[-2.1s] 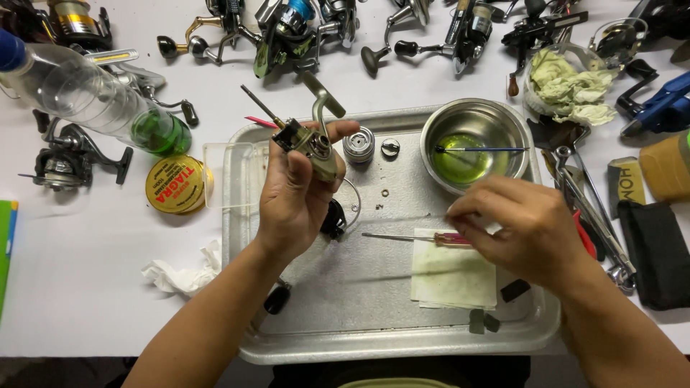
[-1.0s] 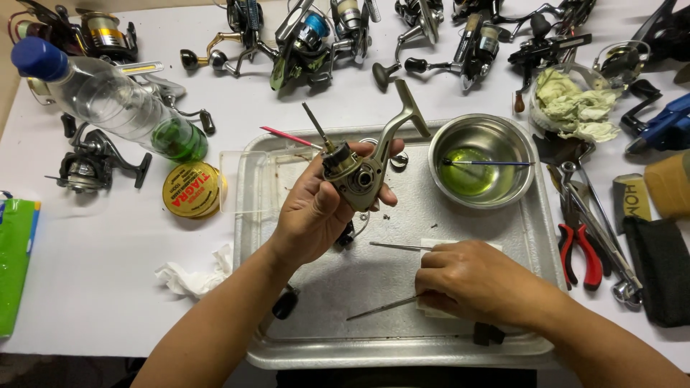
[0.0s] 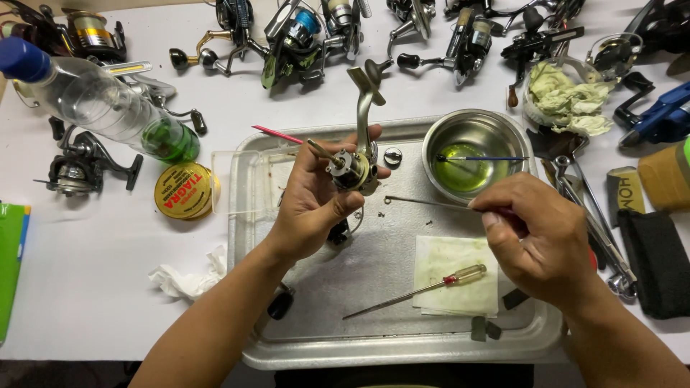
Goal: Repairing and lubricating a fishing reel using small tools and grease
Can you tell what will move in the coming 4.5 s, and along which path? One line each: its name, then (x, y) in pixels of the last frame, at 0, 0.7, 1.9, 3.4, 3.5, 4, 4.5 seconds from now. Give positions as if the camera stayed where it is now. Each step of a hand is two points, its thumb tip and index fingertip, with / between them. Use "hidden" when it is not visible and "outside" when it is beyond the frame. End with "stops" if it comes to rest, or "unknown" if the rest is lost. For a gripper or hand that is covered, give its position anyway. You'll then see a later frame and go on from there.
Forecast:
silver spinning reel body: (355, 165) (364, 173) (364, 174) (376, 183) stops
left hand: (359, 199)/(350, 156) (377, 216)/(356, 171) (377, 213)/(358, 168) (381, 221)/(373, 177) stops
right hand: (493, 213)/(478, 209) (475, 215)/(464, 213) (497, 205)/(479, 202) (472, 203)/(475, 199) stops

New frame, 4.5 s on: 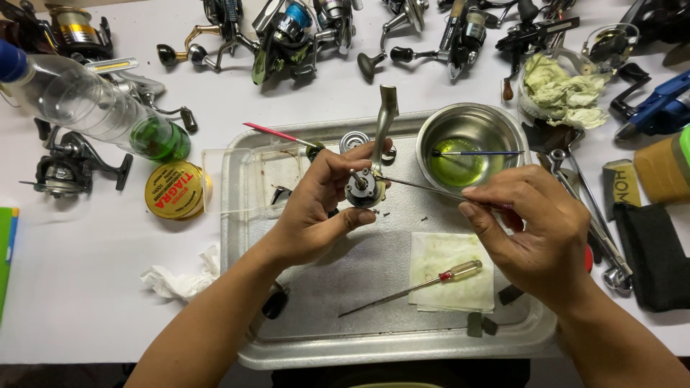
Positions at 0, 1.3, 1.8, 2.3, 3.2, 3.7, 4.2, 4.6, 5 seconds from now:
left hand: (373, 215)/(365, 173) (380, 217)/(383, 177) stops
right hand: (466, 199)/(470, 196) (458, 203)/(475, 198) (456, 205)/(483, 196) (456, 202)/(488, 205) (453, 207)/(480, 196) (452, 207)/(480, 200) (455, 208)/(487, 207) (460, 204)/(492, 213) (458, 205)/(486, 199)

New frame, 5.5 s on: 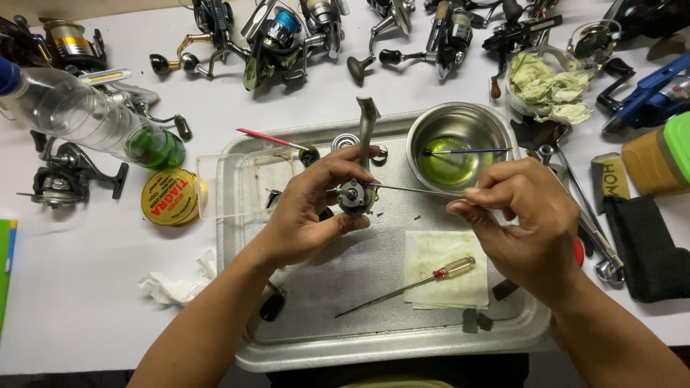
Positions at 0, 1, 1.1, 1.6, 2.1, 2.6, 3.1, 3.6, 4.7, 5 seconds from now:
right hand: (449, 202)/(475, 201) (451, 204)/(464, 191) (448, 201)/(475, 197) (444, 206)/(470, 191) (453, 201)/(460, 188) (449, 208)/(471, 188) (450, 196)/(466, 192) (452, 197)/(460, 197) (450, 198)/(456, 204) (447, 202)/(460, 197)

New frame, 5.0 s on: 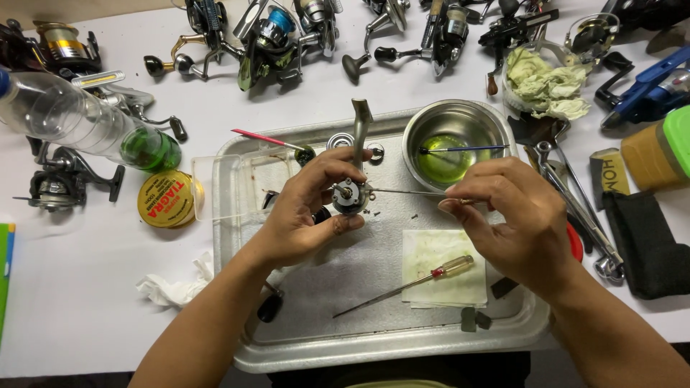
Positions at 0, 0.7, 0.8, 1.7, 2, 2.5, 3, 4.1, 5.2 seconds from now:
silver spinning reel body: (350, 186) (348, 185) (348, 185) (288, 159) (285, 167) (276, 170) (278, 170) (270, 157) (274, 164)
pink-handled screwdriver: (438, 194) (436, 193) (436, 192) (389, 244) (380, 259) (367, 246) (395, 221) (424, 229) (415, 234)
left hand: (361, 217)/(362, 181) (361, 219)/(361, 180) (361, 218)/(359, 179) (301, 189)/(288, 147) (296, 200)/(284, 154) (290, 204)/(280, 154) (292, 204)/(280, 156) (269, 186)/(262, 151) (279, 204)/(269, 157)
right hand: (442, 200)/(455, 195) (448, 195)/(454, 193) (450, 195)/(455, 192) (395, 244)/(394, 242) (383, 253)/(379, 249) (377, 236)/(380, 237) (410, 201)/(420, 214) (434, 204)/(431, 215) (412, 219)/(429, 221)

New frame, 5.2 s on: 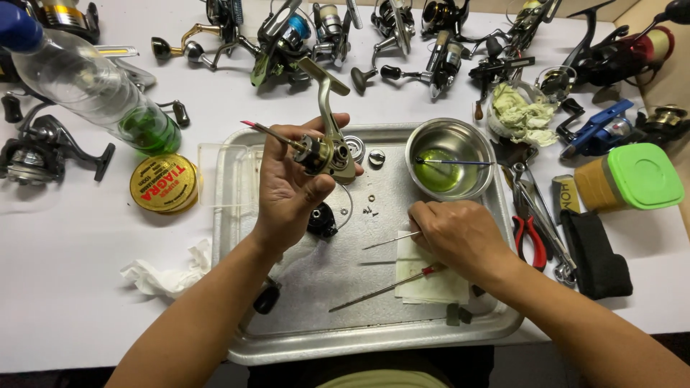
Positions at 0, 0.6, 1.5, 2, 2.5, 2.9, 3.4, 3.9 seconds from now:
silver spinning reel body: (325, 148) (328, 147) (330, 149) (325, 155) (332, 166) (335, 175) (336, 176) (331, 171)
pink-handled screwdriver: (414, 234) (403, 236) (413, 240) (387, 227) (435, 227) (431, 235) (420, 233) (413, 229)
left hand: (330, 183)/(315, 142) (332, 182)/(315, 142) (336, 184)/(318, 142) (328, 191)/(311, 146) (340, 203)/(348, 153) (341, 213)/(337, 162) (340, 215)/(337, 165) (342, 202)/(329, 157)
right hand: (413, 220)/(427, 223) (412, 224)/(406, 221) (425, 223)/(428, 233) (390, 219)/(397, 217) (444, 241)/(444, 233) (443, 252)/(435, 234) (433, 248)/(424, 234) (424, 246)/(417, 228)

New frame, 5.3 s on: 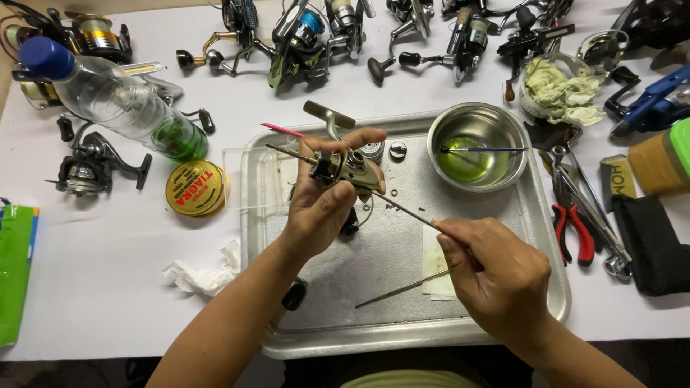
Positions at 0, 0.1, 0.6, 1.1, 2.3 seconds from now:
silver spinning reel body: (347, 164) (347, 164) (338, 167) (337, 166) (381, 204)
pink-handled screwdriver: (434, 226) (434, 230) (427, 238) (425, 253) hidden
left hand: (347, 187)/(342, 156) (345, 184)/(342, 158) (328, 178)/(344, 156) (319, 167)/(338, 153) (389, 240)/(388, 196)
right hand: (446, 238)/(439, 227) (441, 241)/(438, 227) (434, 246)/(430, 234) (432, 258)/(428, 252) (386, 238)/(392, 198)

